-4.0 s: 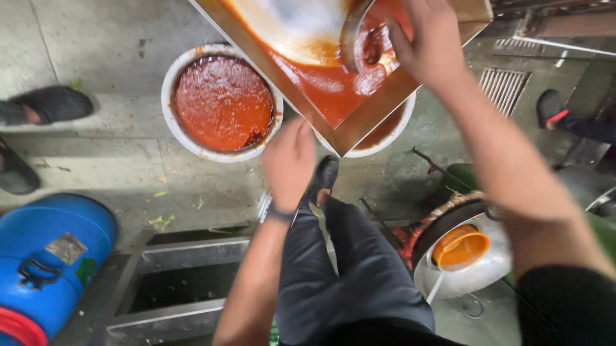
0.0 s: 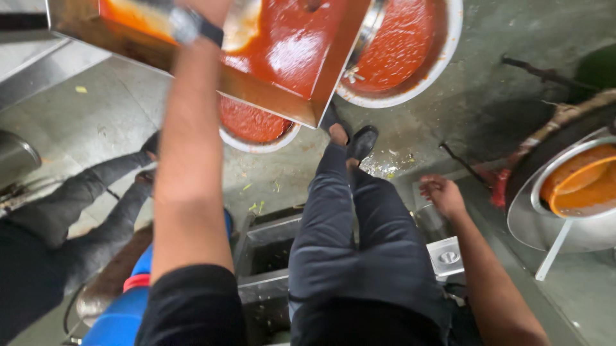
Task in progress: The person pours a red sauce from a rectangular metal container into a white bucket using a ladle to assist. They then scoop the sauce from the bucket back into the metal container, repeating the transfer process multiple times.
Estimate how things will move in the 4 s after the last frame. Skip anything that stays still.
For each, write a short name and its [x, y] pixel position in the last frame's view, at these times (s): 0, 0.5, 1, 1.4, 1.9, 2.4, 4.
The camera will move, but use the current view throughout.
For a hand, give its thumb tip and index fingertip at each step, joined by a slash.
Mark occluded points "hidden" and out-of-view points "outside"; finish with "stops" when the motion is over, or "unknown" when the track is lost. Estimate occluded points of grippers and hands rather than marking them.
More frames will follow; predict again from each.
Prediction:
small round steel bowl scoop: hidden hidden hidden [287, 54] [288, 12] [231, 4] hidden
right hand: [427, 184]/[422, 180] [432, 172]/[426, 169] [448, 187]/[441, 182] [458, 204]/[449, 196] [459, 225]/[453, 218] [429, 213]/[422, 207] [396, 203]/[392, 199]

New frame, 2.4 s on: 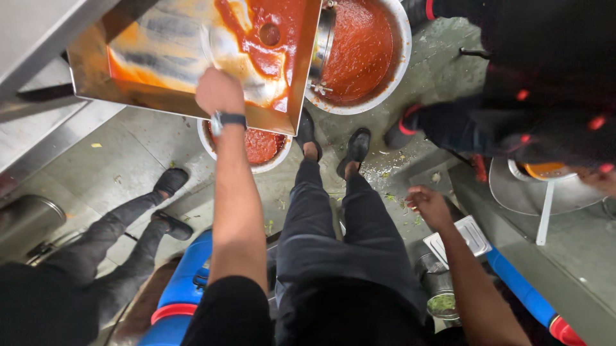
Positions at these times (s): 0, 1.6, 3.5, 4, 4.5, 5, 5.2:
small round steel bowl scoop: [209, 50] hidden hidden [240, 58] [230, 40] [268, 19] [257, 25]
right hand: [415, 196]/[409, 192] [383, 192]/[378, 189] [481, 92]/[472, 91] [469, 100]/[461, 101] [475, 99]/[461, 97] [491, 96]/[470, 93] [482, 88]/[472, 90]

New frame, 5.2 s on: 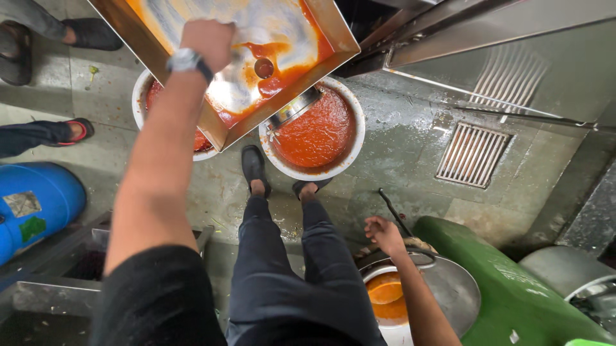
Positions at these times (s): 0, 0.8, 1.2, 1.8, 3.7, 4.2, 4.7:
small round steel bowl scoop: [263, 55] [221, 37] [269, 105] [315, 137] hidden hidden [287, 125]
left hand: [225, 44]/[229, 34] [219, 47]/[210, 47] [271, 118]/[268, 126] [308, 159]/[306, 158] [224, 119]/[218, 127] stops
right hand: [373, 227]/[367, 223] [369, 213]/[365, 205] [298, 160]/[301, 143] [322, 163]/[324, 162] unknown

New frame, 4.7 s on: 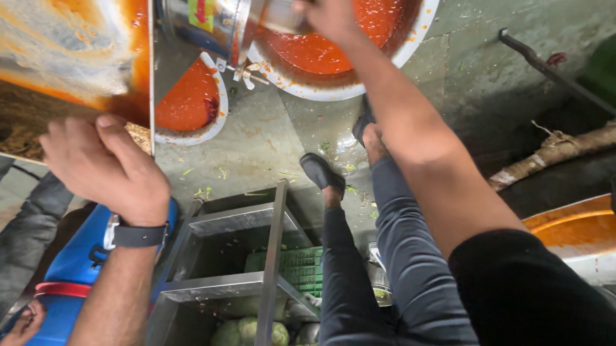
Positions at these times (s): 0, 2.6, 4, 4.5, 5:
small round steel bowl scoop: [282, 16] outside hidden hidden hidden
left hand: [102, 131]/[114, 144] [107, 129]/[115, 135] [223, 191]/[218, 174] unknown
right hand: [308, 3]/outside outside outside unknown

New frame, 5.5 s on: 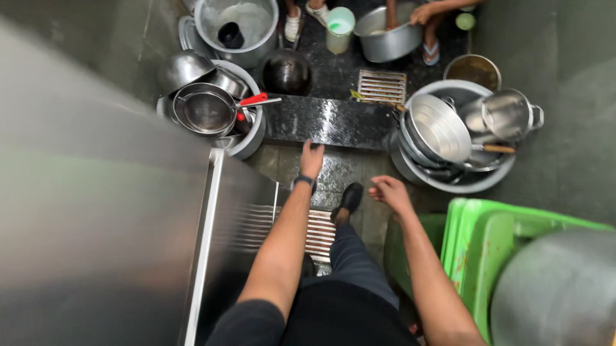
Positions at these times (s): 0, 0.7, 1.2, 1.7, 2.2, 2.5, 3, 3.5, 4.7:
left hand: [323, 145]/[308, 139] [270, 7]/[274, 22] unknown
right hand: [375, 181]/[371, 181] [445, 116]/[438, 123] [392, 167]/[387, 169] [399, 146]/[394, 149] [394, 156]/[390, 159] [395, 157]/[390, 160] [387, 147]/[383, 151] [391, 154]/[393, 161] [331, 333]/[328, 330]

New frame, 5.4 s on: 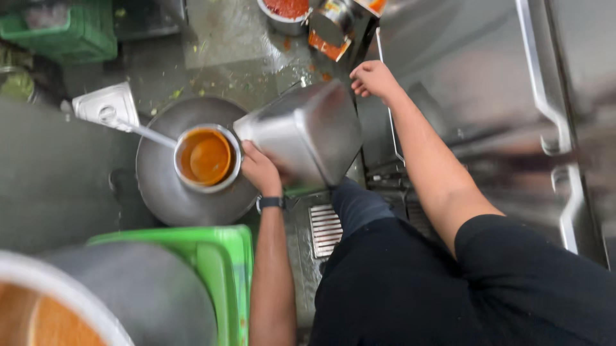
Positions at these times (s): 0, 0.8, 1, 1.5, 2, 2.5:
deep rectangular steel pan: [300, 135] [318, 22] [315, 52] [317, 59] [318, 65] [318, 65]
left hand: [250, 142]/[267, 152] [321, 12]/[307, 15] [287, 0]/[278, 5] outside [219, 2]/[213, 2] outside
right hand: [358, 76]/[354, 82] [338, 69]/[337, 72] [320, 76]/[321, 80] [310, 84]/[310, 90] [290, 79]/[293, 81] [245, 58]/[248, 61]

